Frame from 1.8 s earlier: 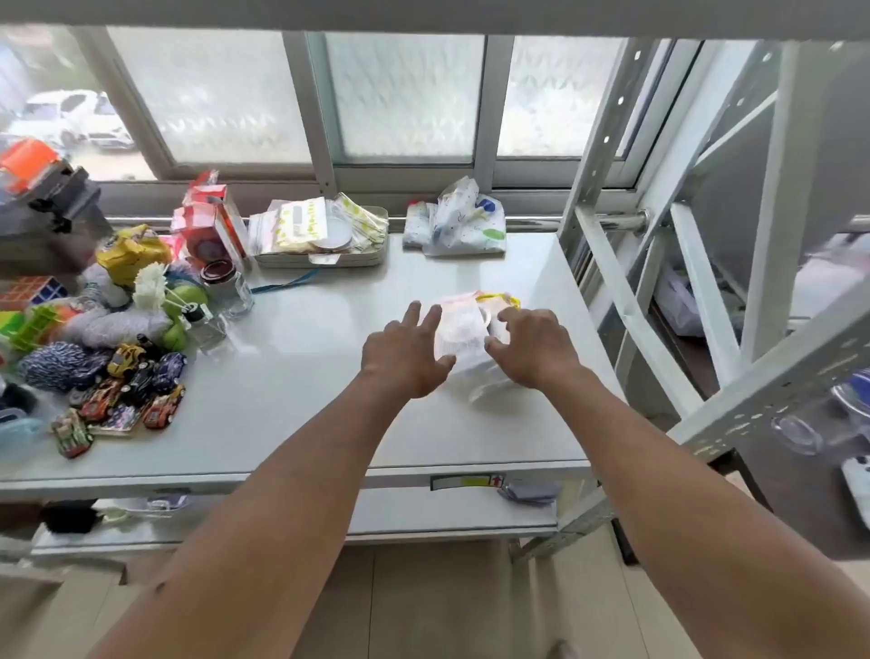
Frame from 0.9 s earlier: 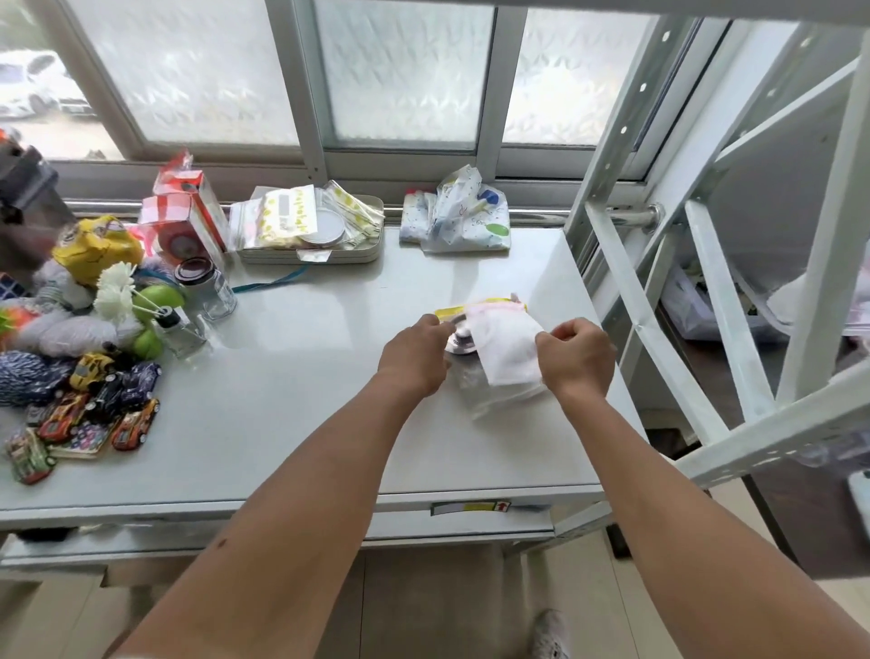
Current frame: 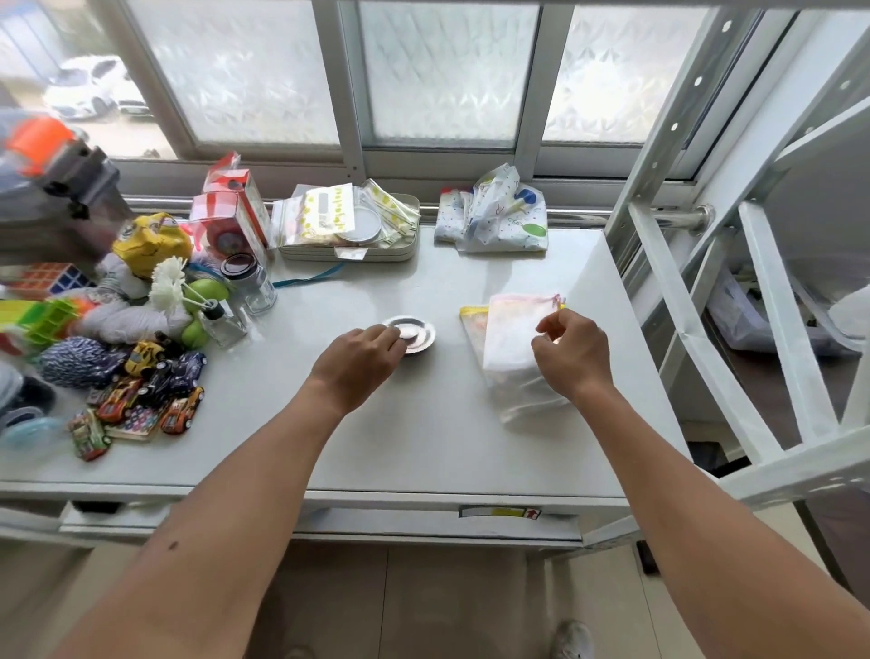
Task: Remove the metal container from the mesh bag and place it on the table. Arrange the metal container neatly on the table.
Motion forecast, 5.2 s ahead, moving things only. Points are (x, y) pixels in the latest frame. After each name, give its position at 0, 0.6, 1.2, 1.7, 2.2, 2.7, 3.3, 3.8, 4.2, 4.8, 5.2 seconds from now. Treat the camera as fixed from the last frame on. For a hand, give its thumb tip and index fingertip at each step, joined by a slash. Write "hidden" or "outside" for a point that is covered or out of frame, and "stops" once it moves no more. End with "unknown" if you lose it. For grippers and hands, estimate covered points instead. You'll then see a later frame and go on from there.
small round steel lid: (409, 334) (400, 329) (400, 329) (387, 318) stops
medium round steel lid: hidden (555, 344) (553, 343) (563, 342) (445, 336) (380, 377) stops
large round steel lid: hidden hidden hidden (568, 369) (568, 369) (568, 369) (569, 361) (569, 354) (570, 348) (381, 444) (352, 459)
pink-trimmed mesh bag: (517, 333) (514, 337) (514, 338) (504, 344) (504, 344) (504, 344) (504, 339) (494, 327) stops
left hand: (365, 359)/(386, 353) (499, 379)/(497, 325) (511, 376)/(512, 344) (383, 343)/(394, 330) (366, 327)/(365, 350) (364, 361)/(366, 354) (493, 384)/(491, 368) (512, 409)/(515, 361) (503, 403)/(500, 353) (378, 369)/(370, 354) (381, 370)/(369, 357)
right hand: (542, 341)/(536, 332) (584, 327)/(580, 316) (560, 343)/(563, 357) (584, 344)/(579, 349) (469, 321)/(471, 319) (414, 344)/(421, 357) (559, 349)/(569, 349) (559, 355)/(560, 369) (603, 336)/(604, 334) (407, 408)/(408, 414) (380, 421)/(393, 434)

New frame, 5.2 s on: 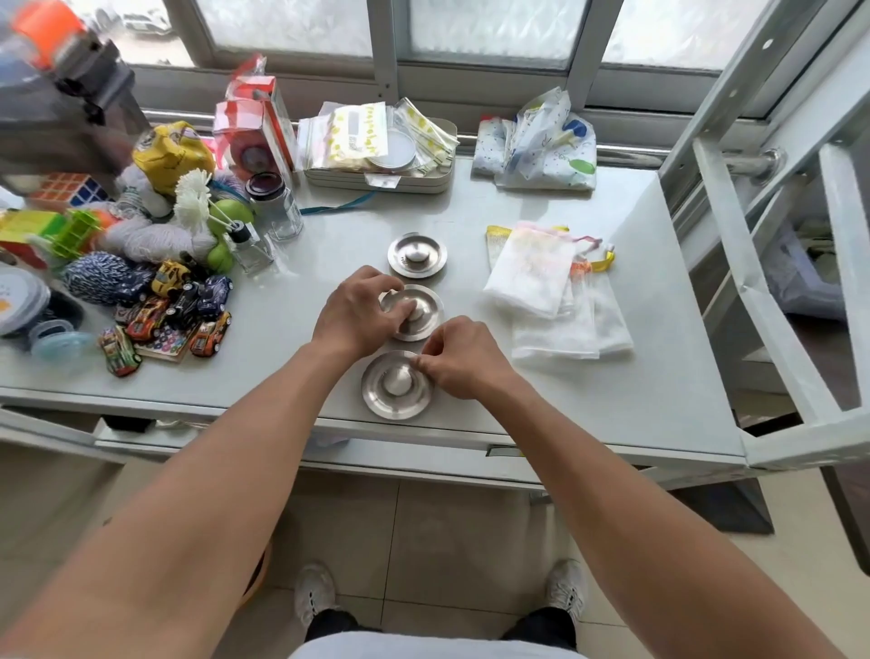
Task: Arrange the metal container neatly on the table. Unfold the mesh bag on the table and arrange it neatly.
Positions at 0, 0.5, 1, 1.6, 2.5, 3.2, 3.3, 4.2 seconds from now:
large round steel lid: (397, 386) (416, 360) stops
pink-trimmed mesh bag: (530, 270) (530, 270) (523, 266) (524, 259) (533, 255) (503, 260) stops
small yellow-trimmed mesh bag: (495, 242) (495, 242) (495, 242) (495, 242) (495, 242) (600, 254) (599, 256) (593, 266)
orange-trimmed mesh bag: (563, 319) (546, 326) (573, 325) (584, 324) (576, 383) (593, 389) stops
large yellow-trimmed mesh bag: (610, 307) (610, 307) (610, 307) (610, 307) (545, 351) (597, 328) stops
left hand: (414, 305)/(401, 292) (483, 291)/(455, 258) (493, 274)/(482, 262) (488, 273)/(497, 265) (495, 270)/(501, 259) (482, 284)/(485, 274) (483, 282)/(488, 272) (583, 356)/(549, 338)
right hand: (412, 357)/(425, 371) (569, 287)/(592, 285) (597, 313)/(612, 316) (569, 307)/(604, 303) (572, 299)/(578, 297) (617, 298)/(625, 306) (611, 296)/(621, 306) (614, 282)/(608, 275)

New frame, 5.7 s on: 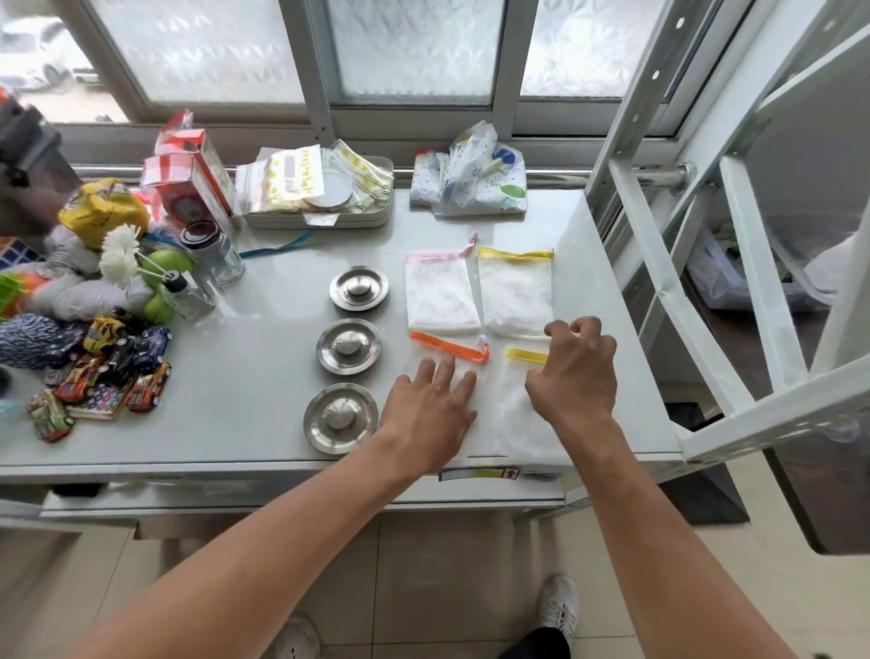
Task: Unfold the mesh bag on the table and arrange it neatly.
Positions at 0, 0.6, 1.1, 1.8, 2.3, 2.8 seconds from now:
orange-trimmed mesh bag: (447, 374) (443, 390) stops
left hand: (473, 406)/(470, 362) (477, 393)/(468, 352) (530, 430)/(531, 382) (454, 336)/(458, 308) (442, 318)/(459, 305) (429, 342)/(432, 344)
right hand: (541, 372)/(550, 335) (520, 383)/(524, 355) (543, 368)/(554, 352) (506, 325)/(519, 300) (511, 320)/(509, 295) (547, 352)/(554, 345)

